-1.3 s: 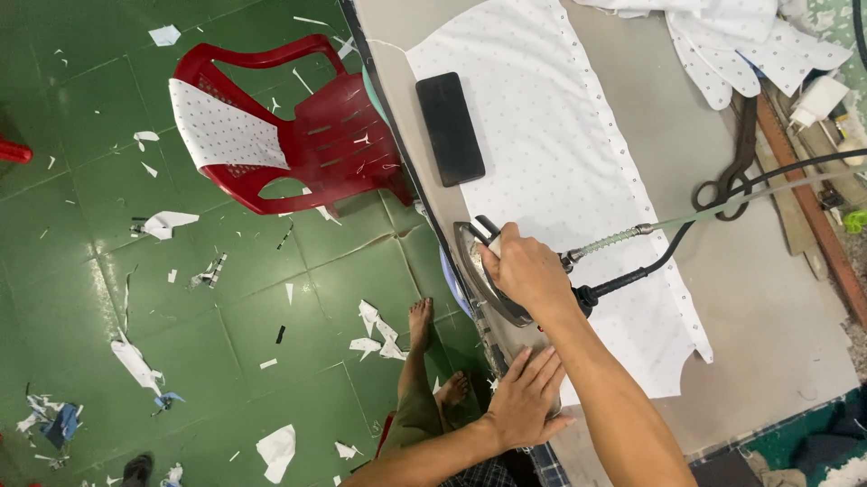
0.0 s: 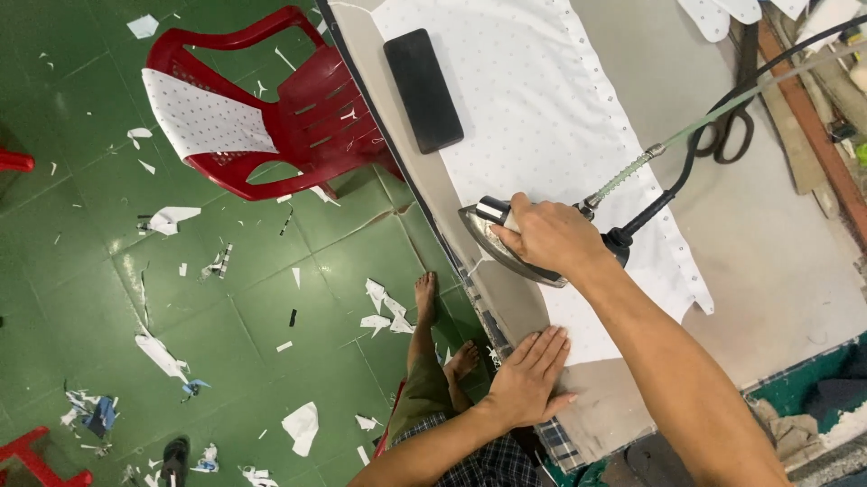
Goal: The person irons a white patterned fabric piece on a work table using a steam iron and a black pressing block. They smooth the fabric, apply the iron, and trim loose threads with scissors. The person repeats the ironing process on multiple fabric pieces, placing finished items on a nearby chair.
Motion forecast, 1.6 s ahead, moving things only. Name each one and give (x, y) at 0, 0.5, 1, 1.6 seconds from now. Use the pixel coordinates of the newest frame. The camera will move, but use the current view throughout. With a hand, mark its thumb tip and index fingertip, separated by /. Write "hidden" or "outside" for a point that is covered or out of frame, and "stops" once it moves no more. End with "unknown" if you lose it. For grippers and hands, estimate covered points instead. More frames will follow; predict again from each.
steam iron: (518, 243) (543, 273) (551, 300) (566, 308)
left hand: (576, 398)/(569, 341) (574, 400)/(568, 348) (551, 429)/(559, 387) (401, 155)/(444, 109)
right hand: (495, 228)/(528, 220) (519, 252)/(550, 252) (529, 279)/(557, 281) (549, 293)/(571, 306)

